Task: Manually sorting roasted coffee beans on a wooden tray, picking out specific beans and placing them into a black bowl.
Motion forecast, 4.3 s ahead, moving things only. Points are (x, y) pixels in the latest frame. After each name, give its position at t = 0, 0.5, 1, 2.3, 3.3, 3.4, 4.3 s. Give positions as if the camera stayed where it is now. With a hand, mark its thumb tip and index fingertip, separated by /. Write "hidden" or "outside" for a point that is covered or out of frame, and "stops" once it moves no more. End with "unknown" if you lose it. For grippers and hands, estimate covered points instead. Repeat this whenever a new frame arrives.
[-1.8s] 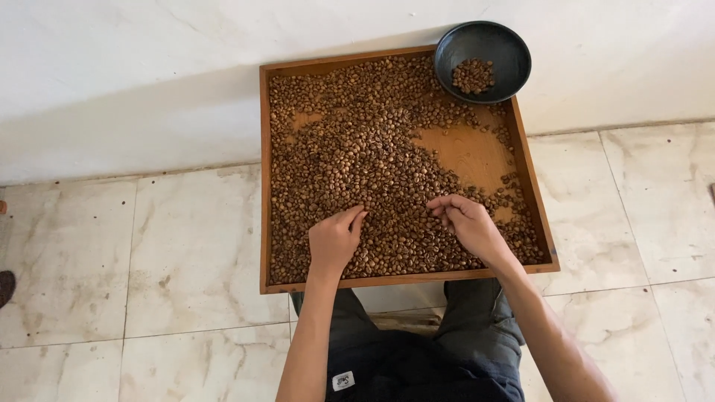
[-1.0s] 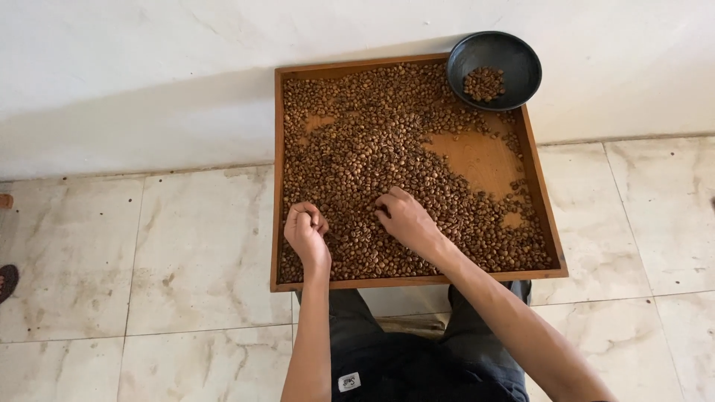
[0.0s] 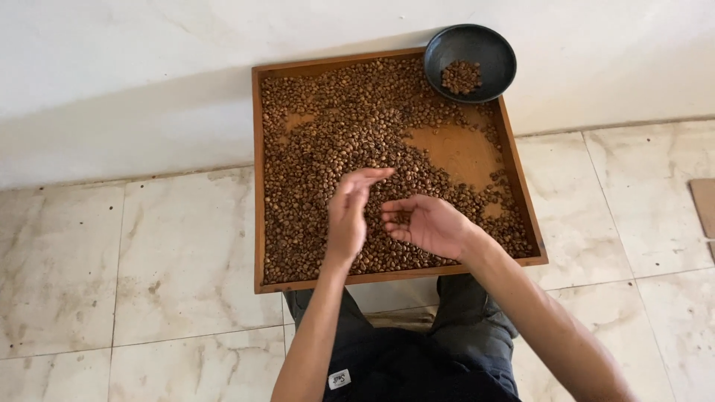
small handful of coffee beans: (401, 219) (490, 119) hidden hidden hidden hidden hidden
left hand: (366, 179)/(385, 168) (316, 209)/(330, 201) (314, 210)/(328, 202) (283, 221)/(298, 211) (283, 222)/(298, 215) (281, 223)/(297, 215) (339, 211)/(346, 200)
right hand: (404, 199)/(385, 205) (480, 123)/(474, 125) (489, 138)/(484, 132) (317, 180)/(317, 178) (420, 176)/(420, 155) (391, 191)/(392, 163) (409, 181)/(399, 158)

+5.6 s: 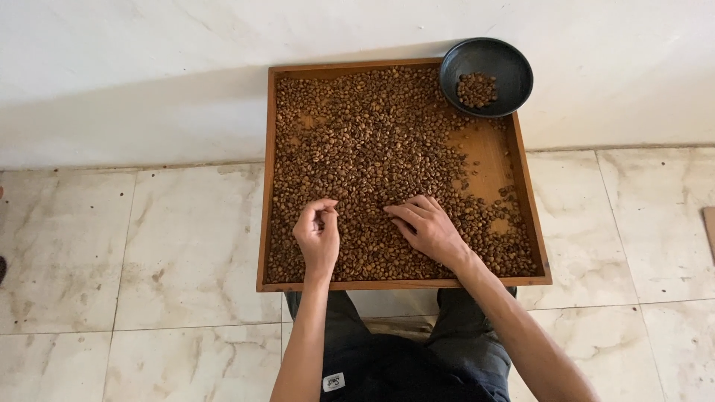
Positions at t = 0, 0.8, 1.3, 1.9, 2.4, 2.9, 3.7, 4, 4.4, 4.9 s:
small handful of coffee beans: hidden hidden hidden hidden hidden hidden hidden hidden (392, 229) (481, 187)
left hand: (326, 210)/(337, 204) (379, 221)/(378, 218) (298, 209)/(296, 209) (298, 205)/(299, 188) (368, 222)/(370, 217) (371, 210)/(373, 208) (320, 219)/(330, 202) (319, 213)/(328, 194) (377, 205)/(391, 189) (322, 214)/(330, 199)
right hand: (394, 217)/(387, 209) (439, 195)/(425, 190) (407, 215)/(406, 205) (431, 203)/(425, 199) (444, 197)/(433, 197) (437, 202)/(426, 198) (402, 212)/(400, 208) (466, 185)/(461, 185) (403, 206)/(382, 207) (484, 191)/(471, 188)

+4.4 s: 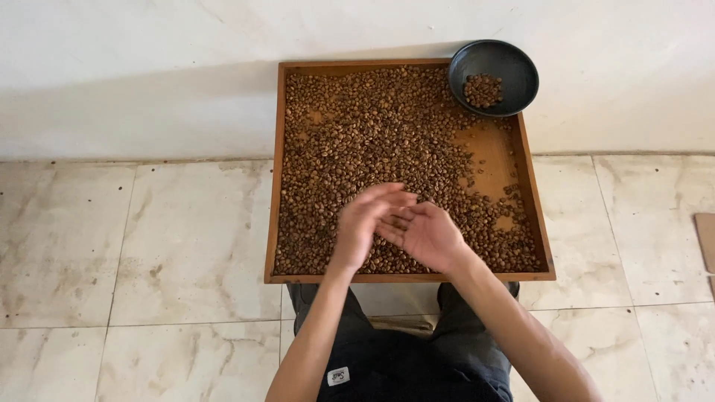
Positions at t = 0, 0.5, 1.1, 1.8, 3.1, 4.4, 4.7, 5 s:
small handful of coffee beans: (400, 224) (487, 185) hidden hidden hidden hidden hidden hidden
left hand: (388, 199)/(402, 183) (332, 207)/(340, 193) (319, 201)/(326, 192) (310, 172)/(309, 162) (261, 195)/(301, 179) (374, 211)/(385, 205) (338, 186)/(338, 177) (327, 193)/(327, 185)
right hand: (411, 202)/(390, 202) (490, 189)/(477, 187) (505, 145)/(492, 134) (450, 182)/(438, 159) (391, 196)/(394, 167) (434, 198)/(419, 178) (407, 211)/(399, 196) (395, 215)/(388, 200)

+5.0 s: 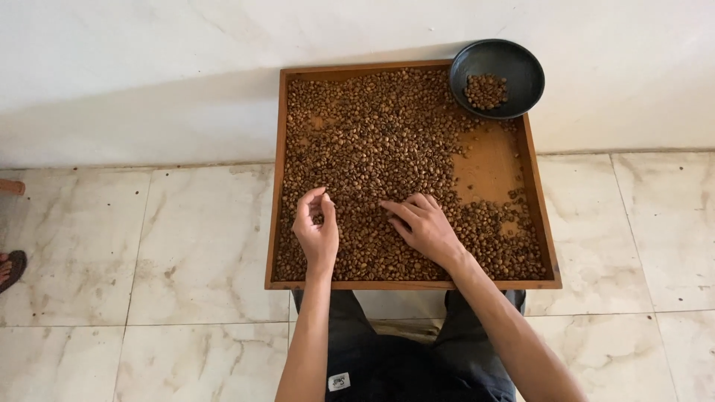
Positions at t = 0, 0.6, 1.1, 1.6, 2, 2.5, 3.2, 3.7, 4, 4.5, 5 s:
small handful of coffee beans: hidden hidden hidden hidden hidden hidden hidden hidden hidden (394, 231) (457, 217)
left hand: (324, 199)/(324, 190) (331, 197)/(334, 187) (366, 209)/(367, 203) (304, 203)/(312, 206) (305, 214)/(301, 207) (316, 220)/(324, 209) (372, 199)/(372, 198) (298, 209)/(304, 215) (284, 209)/(292, 204) (308, 194)/(327, 180) (315, 208)/(327, 199)
right hand: (393, 219)/(385, 204) (462, 194)/(451, 186) (456, 202)/(443, 194) (423, 209)/(417, 199) (403, 213)/(404, 207) (472, 193)/(467, 188) (459, 198)/(447, 191) (402, 208)/(400, 196) (389, 206)/(391, 198) (399, 210)/(377, 214) (456, 214)/(443, 216)

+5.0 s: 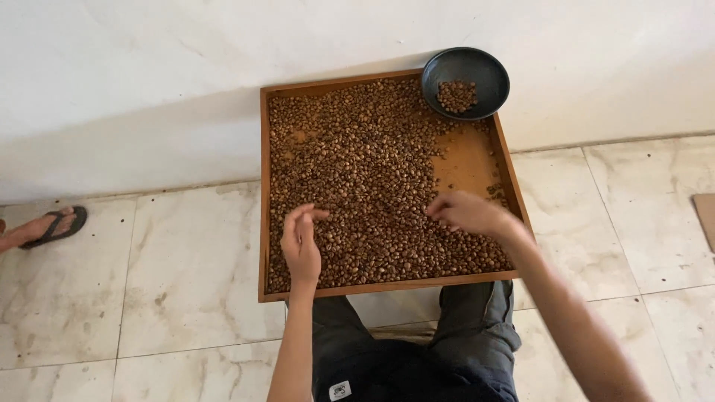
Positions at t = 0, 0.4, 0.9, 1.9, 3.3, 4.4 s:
small handful of coffee beans: (444, 214) (473, 84) hidden hidden hidden hidden
left hand: (305, 215)/(316, 206) (310, 218)/(314, 209) (308, 216)/(315, 210) (345, 156)/(380, 165) (320, 216)/(301, 214) (437, 222)/(442, 199)
right hand: (441, 212)/(430, 215) (505, 95)/(507, 54) (417, 188)/(411, 166) (458, 201)/(438, 184) (451, 198)/(434, 189) (468, 197)/(455, 175)

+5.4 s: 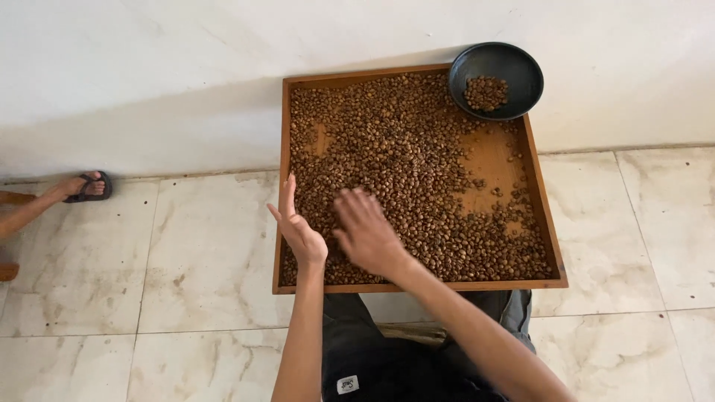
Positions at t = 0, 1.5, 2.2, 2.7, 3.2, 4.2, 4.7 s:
left hand: (290, 219)/(291, 175) (372, 199)/(372, 186) (329, 205)/(332, 192) (360, 208)/(362, 201) (374, 219)/(378, 213) (316, 209)/(325, 227) (317, 207)/(331, 221)
right hand: (334, 232)/(337, 200) (442, 196)/(430, 184) (406, 211)/(400, 202) (444, 193)/(442, 185) (435, 197)/(433, 191) (392, 219)/(388, 213) (397, 225)/(394, 223)

